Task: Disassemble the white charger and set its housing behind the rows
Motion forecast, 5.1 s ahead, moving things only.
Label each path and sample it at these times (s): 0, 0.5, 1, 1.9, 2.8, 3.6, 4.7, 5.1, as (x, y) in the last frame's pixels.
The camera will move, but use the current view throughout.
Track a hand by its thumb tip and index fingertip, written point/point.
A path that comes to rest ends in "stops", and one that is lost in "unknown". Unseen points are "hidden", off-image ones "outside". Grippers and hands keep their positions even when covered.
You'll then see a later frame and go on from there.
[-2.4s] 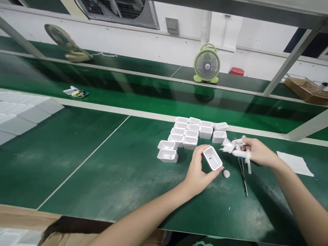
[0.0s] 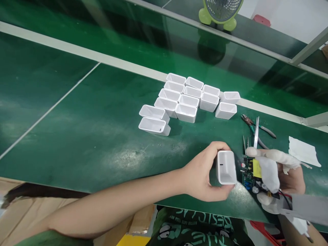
white charger housing: (226, 167) (219, 175) (225, 169) (223, 174) (222, 175) (221, 174) (230, 171) (223, 162)
circuit board with wired white plug cap: (262, 178) (249, 178) (259, 181) (244, 179) (243, 179) (241, 177) (223, 172) (217, 156)
left hand: (232, 186)/(234, 156) (239, 199)/(235, 161) (236, 189)/(231, 157) (236, 184)/(235, 162) (237, 185)/(236, 160) (235, 185)/(235, 160) (227, 200)/(237, 155) (222, 158)/(226, 146)
right hand: (255, 197)/(264, 156) (246, 201)/(255, 161) (257, 197)/(262, 160) (243, 191)/(247, 163) (239, 190)/(242, 162) (238, 189)/(239, 160) (233, 179)/(239, 158) (221, 169)/(222, 152)

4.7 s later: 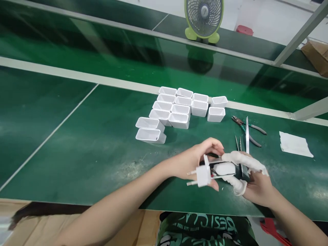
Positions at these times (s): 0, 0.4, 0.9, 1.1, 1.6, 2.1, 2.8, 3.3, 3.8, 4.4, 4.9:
white charger housing: (221, 169) (216, 161) (215, 160) (216, 159) (216, 159) (216, 160) (212, 152) (208, 161) (228, 163) (226, 163) (215, 165)
circuit board with wired white plug cap: (215, 170) (209, 156) (206, 155) (208, 155) (211, 161) (210, 158) (212, 151) (211, 157) hidden hidden hidden
left hand: (219, 195)/(226, 153) (213, 158)/(215, 146) (212, 159)/(212, 151) (210, 160)/(216, 153) (216, 184)/(223, 169) (213, 170)/(214, 150) (214, 161)/(212, 130) (189, 132)/(199, 127) (221, 179)/(227, 148) (219, 171)/(226, 148) (197, 153)/(207, 137)
right hand: (226, 177)/(227, 156) (215, 169)/(214, 152) (220, 169)/(212, 168) (219, 168)/(211, 166) (215, 169)/(216, 149) (216, 168)/(216, 150) (222, 170)/(213, 164) (220, 174)/(208, 165) (235, 157)/(221, 146) (234, 157)/(221, 146) (226, 179)/(218, 173)

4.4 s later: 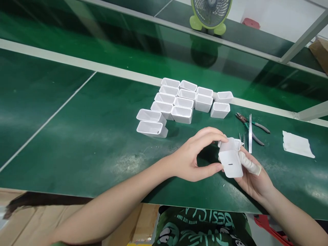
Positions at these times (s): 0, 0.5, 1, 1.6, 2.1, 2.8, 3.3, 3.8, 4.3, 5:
white charger housing: (231, 161) (217, 162) (214, 158) (233, 160) (223, 161) (223, 153) (222, 156) (222, 158) stops
circuit board with wired white plug cap: hidden hidden (215, 153) (216, 156) (216, 160) (215, 160) (215, 164) (215, 166) (215, 167) (216, 169)
left hand: (224, 168)/(233, 145) (204, 148)/(214, 132) (202, 144)/(211, 134) (217, 169)/(234, 147) (224, 175)/(228, 149) (218, 160)/(215, 159) (218, 163)/(213, 161) (218, 166)/(212, 160) (219, 166)/(213, 161) (220, 168)/(213, 162)
right hand: (239, 154)/(225, 143) (228, 176)/(220, 170) (227, 174)/(221, 162) (241, 155)/(227, 147) (223, 168)/(222, 152) (227, 163)/(226, 151) (225, 165)/(224, 153) stops

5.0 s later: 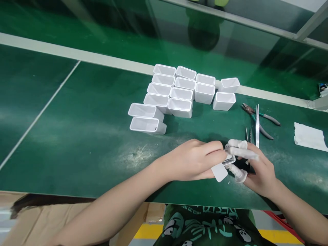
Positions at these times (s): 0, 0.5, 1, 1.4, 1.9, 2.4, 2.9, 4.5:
white charger housing: (229, 159) (230, 159) (226, 155) (221, 140) (224, 142) (227, 152) (229, 155) (228, 149)
circuit board with wired white plug cap: (221, 169) (223, 164) (220, 158) (217, 143) (219, 149) (222, 158) (223, 161) (222, 151)
black pointed tweezers: (249, 135) (249, 135) (249, 135) (249, 135) (260, 153) (306, 156) (302, 160) (310, 156)
left hand: (226, 168)/(218, 161) (232, 188)/(220, 166) (224, 164)/(225, 158) (224, 151)/(223, 147) (222, 156)/(221, 156) (226, 164)/(223, 162) (226, 167)/(223, 165) (230, 165)/(224, 155)
right hand: (232, 164)/(231, 150) (235, 172)/(231, 160) (237, 170)/(240, 158) (261, 132)/(260, 127) (257, 141)/(251, 139) (280, 165)/(272, 157) (270, 168)/(267, 159) (269, 149)/(269, 137)

